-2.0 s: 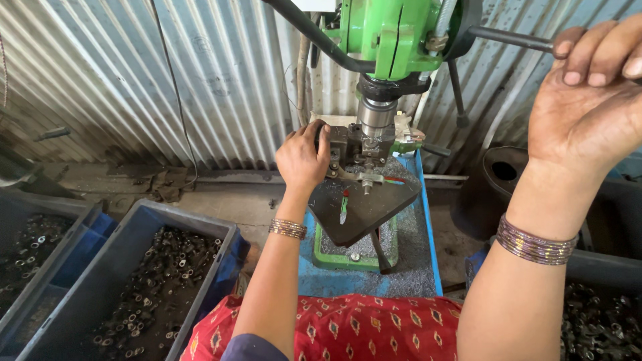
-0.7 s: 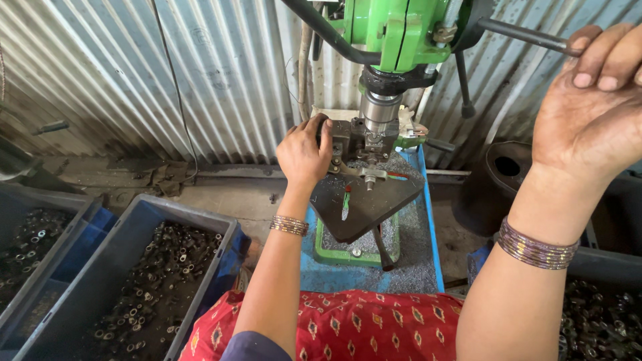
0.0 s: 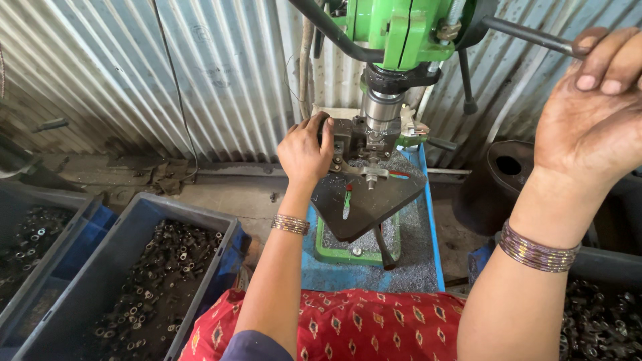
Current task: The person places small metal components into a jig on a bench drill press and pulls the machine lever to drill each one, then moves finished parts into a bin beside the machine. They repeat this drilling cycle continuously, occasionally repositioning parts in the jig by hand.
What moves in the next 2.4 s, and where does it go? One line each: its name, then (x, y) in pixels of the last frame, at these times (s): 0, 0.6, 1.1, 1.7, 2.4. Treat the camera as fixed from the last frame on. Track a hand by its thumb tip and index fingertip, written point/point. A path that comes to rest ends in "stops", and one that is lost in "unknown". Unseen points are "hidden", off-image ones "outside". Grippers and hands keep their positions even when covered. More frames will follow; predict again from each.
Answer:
drill press feed lever: (550, 42) (548, 45) (548, 48) (548, 52) (546, 59)
right hand: outside/(589, 116) outside/(592, 118) outside/(588, 122) outside/(587, 128) outside/(587, 136)

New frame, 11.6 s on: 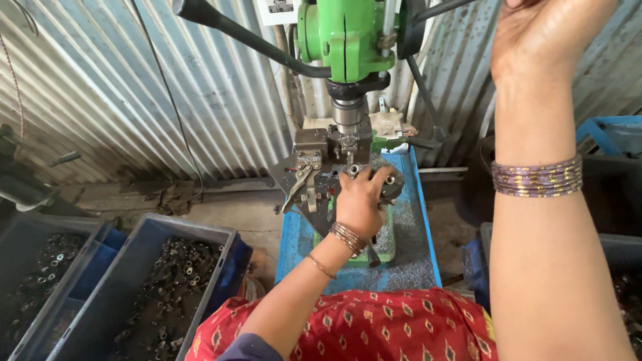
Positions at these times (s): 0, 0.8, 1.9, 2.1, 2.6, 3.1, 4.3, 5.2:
drill press feed lever: (463, 1) outside outside (469, 1) outside outside (497, 32) (500, 38)
metal toggle clamp: (304, 180) (304, 180) (304, 180) (304, 180) (304, 180) (323, 179) (331, 173) (330, 173)
handful of small metal parts: (371, 178) (364, 184) (336, 189) stops
small dark metal part: hidden hidden (387, 178) (355, 167) (357, 158) (352, 162) stops
left hand: (376, 207)/(392, 171) (366, 190)/(358, 165) (394, 188)/(387, 166) (360, 169)/(355, 159) (354, 159)/(345, 157) (303, 142)/(278, 128) (314, 132)/(306, 125) (313, 131)/(306, 124)
right hand: outside/(553, 1) outside/(549, 6) outside/(557, 14) outside/(555, 15) outside/(561, 10) outside/(563, 2) (596, 40)/(560, 76) (589, 54)/(556, 82)

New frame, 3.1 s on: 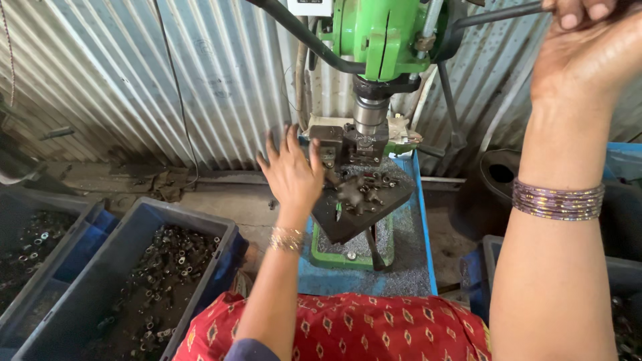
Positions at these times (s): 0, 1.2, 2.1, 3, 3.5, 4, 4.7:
drill press feed lever: (514, 12) (528, 48) (531, 55) (529, 62) (529, 66) (528, 69) (526, 74)
left hand: (314, 139)/(289, 123) (325, 130)/(317, 123) stops
right hand: outside/(592, 26) (627, 66)/(585, 98) (620, 79)/(582, 104) (612, 90)/(574, 112) (613, 94)/(571, 117) (611, 98)/(568, 121) (610, 110)/(566, 130)

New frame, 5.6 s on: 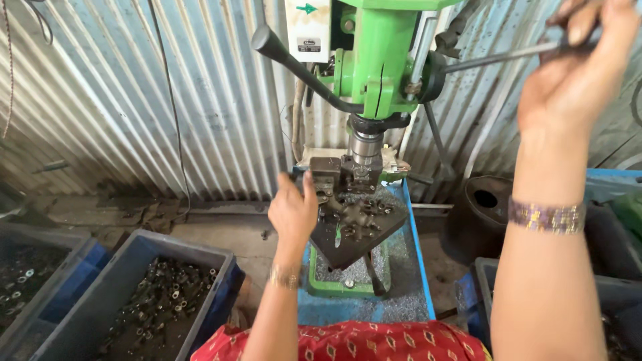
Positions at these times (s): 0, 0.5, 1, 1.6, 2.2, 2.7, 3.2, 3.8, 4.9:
drill press feed lever: (517, 53) (508, 42) (500, 41) (496, 41) (499, 42) (499, 42) (497, 43) (511, 84) (505, 93)
metal toggle clamp: (329, 203) (310, 206) (310, 206) (310, 206) (310, 206) (310, 206) (327, 203) (332, 201) (332, 200)
small dark metal part: (360, 189) (355, 192) (444, 257) hidden hidden hidden hidden hidden hidden
small dark metal part: hidden hidden hidden (344, 223) (359, 199) (356, 193) stops
left hand: (308, 173)/(291, 179) (337, 182)/(353, 174) (444, 261)/(436, 236) (359, 231)/(350, 229) (353, 200)/(354, 198) (349, 192)/(359, 186) (312, 165)/(301, 156) (323, 159)/(312, 154) (319, 158)/(312, 153)
right hand: (617, 15)/(589, 48) outside/(580, 23) (597, 6)/(569, 20) (590, 10)/(562, 37) (602, 6)/(568, 24) (602, 9)/(574, 25) (606, 15)/(577, 30) (593, 85)/(558, 107) (585, 111)/(550, 132)

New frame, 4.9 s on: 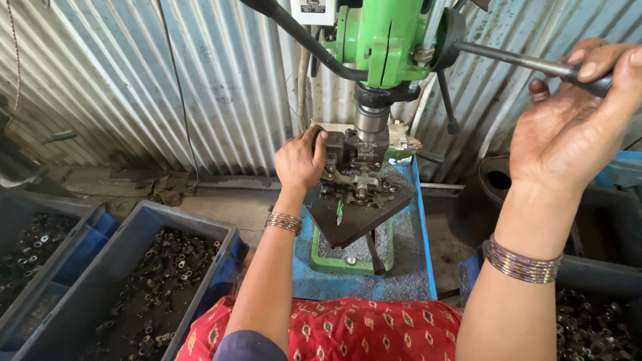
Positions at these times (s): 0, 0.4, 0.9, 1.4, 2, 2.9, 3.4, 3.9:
drill press feed lever: (530, 62) (528, 66) (527, 68) (524, 70) (521, 73) (519, 80) (518, 83) (516, 89)
right hand: (622, 83)/(578, 108) (621, 89)/(577, 114) (623, 90)/(576, 116) (621, 92)/(572, 119) (619, 97)/(568, 124) (609, 106)/(563, 130) (604, 110)/(560, 133) (597, 119)/(556, 141)

